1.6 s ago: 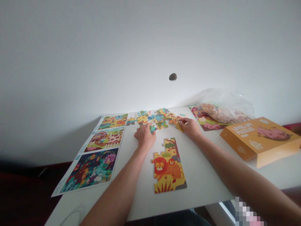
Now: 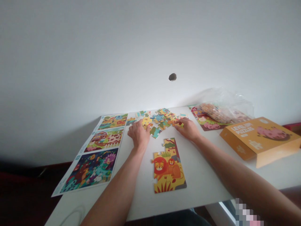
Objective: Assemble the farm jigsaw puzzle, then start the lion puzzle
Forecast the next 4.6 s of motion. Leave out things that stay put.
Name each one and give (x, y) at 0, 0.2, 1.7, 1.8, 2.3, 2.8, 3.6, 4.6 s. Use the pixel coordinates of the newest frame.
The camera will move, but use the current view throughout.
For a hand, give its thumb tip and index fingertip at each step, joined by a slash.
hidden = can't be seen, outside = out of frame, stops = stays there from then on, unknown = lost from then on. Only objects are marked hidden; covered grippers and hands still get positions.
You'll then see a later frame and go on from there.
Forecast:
yellow patterned puzzle piece: (147, 121) (161, 118) (173, 123) (173, 123) (172, 124) (169, 128) (169, 129) (159, 146)
left hand: (148, 125)/(143, 120) (160, 126)/(155, 117) (150, 130)/(148, 127) (149, 130)/(147, 126) (149, 128)/(150, 124) (163, 132)/(165, 126) (158, 134)/(161, 128) (159, 131)/(164, 129)
right hand: (176, 126)/(176, 124) (173, 124)/(173, 124) (179, 123)/(178, 122) (178, 123)/(177, 122) (177, 124)/(176, 123) (174, 126)/(172, 124) (174, 126)/(172, 125) (162, 140)/(161, 140)

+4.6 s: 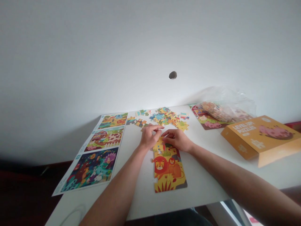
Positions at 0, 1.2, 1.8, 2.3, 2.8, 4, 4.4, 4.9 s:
yellow patterned puzzle piece: (159, 146) (177, 124) hidden hidden hidden hidden hidden hidden
green and orange puzzle piece: (163, 124) (163, 124) (163, 127) (165, 132) (165, 132) (167, 130) (167, 128) (163, 126)
left hand: (160, 130)/(164, 129) (158, 131)/(158, 127) (163, 133)/(162, 125) (157, 130)/(155, 125) (151, 129)/(148, 122) (162, 132)/(162, 124) (162, 132)/(163, 127) (163, 132)/(165, 130)
right hand: (162, 139)/(161, 139) (184, 122)/(183, 120) (179, 130)/(168, 125) (172, 132)/(167, 130) (173, 131)/(167, 131) (171, 134)/(168, 124) (172, 130)/(170, 123) (170, 130)/(169, 121)

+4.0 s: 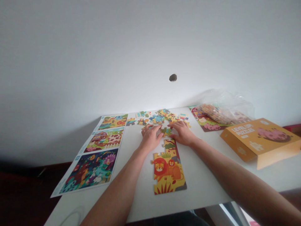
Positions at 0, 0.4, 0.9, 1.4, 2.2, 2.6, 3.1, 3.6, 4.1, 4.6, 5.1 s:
green and orange puzzle piece: (166, 132) (166, 130) (163, 127) (160, 128) (158, 133) (156, 133) (156, 133) (156, 133) hidden hidden hidden
left hand: (162, 134)/(162, 126) (162, 134)/(163, 128) (163, 133)/(165, 131) (165, 135)/(164, 126) (162, 133)/(159, 126) (160, 132)/(157, 126) (159, 131)/(157, 126) (157, 132)/(157, 127) (153, 131)/(153, 123) (154, 129)/(149, 123) (157, 131)/(156, 124)
right hand: (171, 135)/(168, 126) (171, 131)/(169, 125) (170, 131)/(169, 122) (172, 129)/(172, 123) (172, 130)/(173, 120) (173, 128)/(176, 122) (177, 125)/(178, 119) (176, 129)/(173, 122) (179, 129)/(172, 123) stops

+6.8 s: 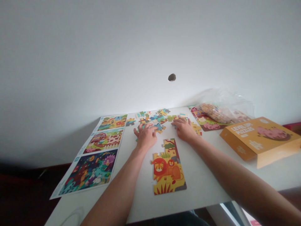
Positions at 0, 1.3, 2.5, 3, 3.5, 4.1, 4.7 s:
leafy green puzzle piece: (171, 118) (171, 118) (171, 118) (171, 118) hidden hidden (171, 126)
left hand: (154, 132)/(157, 129) (161, 133)/(159, 126) (152, 131)/(156, 126) (162, 134)/(165, 129) (158, 133)/(158, 128) (158, 133)/(152, 125) (165, 137)/(165, 129)
right hand: (180, 129)/(171, 124) (171, 132)/(164, 125) (175, 128)/(172, 122) (174, 129)/(172, 122) (171, 131)/(168, 123) (174, 129)/(172, 122) (172, 132)/(168, 124)

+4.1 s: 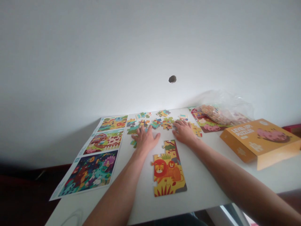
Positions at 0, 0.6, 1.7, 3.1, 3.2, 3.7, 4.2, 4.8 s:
white puzzle piece with teal stripe: (183, 117) (183, 117) (182, 118) (175, 117) (172, 118) (161, 128) (161, 137) (159, 145)
left hand: (159, 134)/(152, 127) (165, 138)/(165, 130) (165, 138)/(168, 132) (172, 151)/(169, 133) (172, 146)/(167, 128) (156, 128)/(157, 126) (157, 130)/(158, 128) (157, 135)/(161, 136)
right hand: (174, 131)/(172, 123) (172, 133)/(168, 125) (181, 125)/(181, 126) (178, 122)/(179, 116) (175, 125)/(175, 118) (172, 133)/(169, 126) (165, 137)/(163, 134) (163, 144)/(161, 139)

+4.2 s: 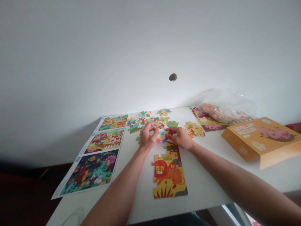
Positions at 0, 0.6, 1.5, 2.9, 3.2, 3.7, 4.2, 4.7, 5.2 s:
white puzzle piece with teal stripe: (161, 136) (159, 145) (161, 129) (159, 127) (160, 127) (162, 129) (161, 132) (158, 133) hidden
leafy green puzzle piece: (172, 124) (172, 124) (172, 124) (172, 125) (176, 122) (181, 122) (186, 122) stops
yellow and dark brown puzzle piece: hidden hidden hidden (165, 120) (165, 120) (165, 120) (164, 123) (167, 126) (166, 131)
left hand: (158, 129)/(159, 127) (157, 134)/(162, 135) (156, 129)/(159, 125) (156, 130)/(157, 126) (156, 131)/(158, 127) (159, 134)/(165, 129) (164, 136)/(163, 131) (160, 133)/(161, 130) (161, 129)/(161, 123)
right hand: (166, 136)/(163, 133) (164, 143)/(161, 138) (170, 135)/(168, 132) (174, 129)/(174, 122) (178, 126)/(176, 119) (176, 128)/(174, 120) (172, 132)/(166, 124) (171, 130)/(172, 126) (169, 128)/(167, 132)

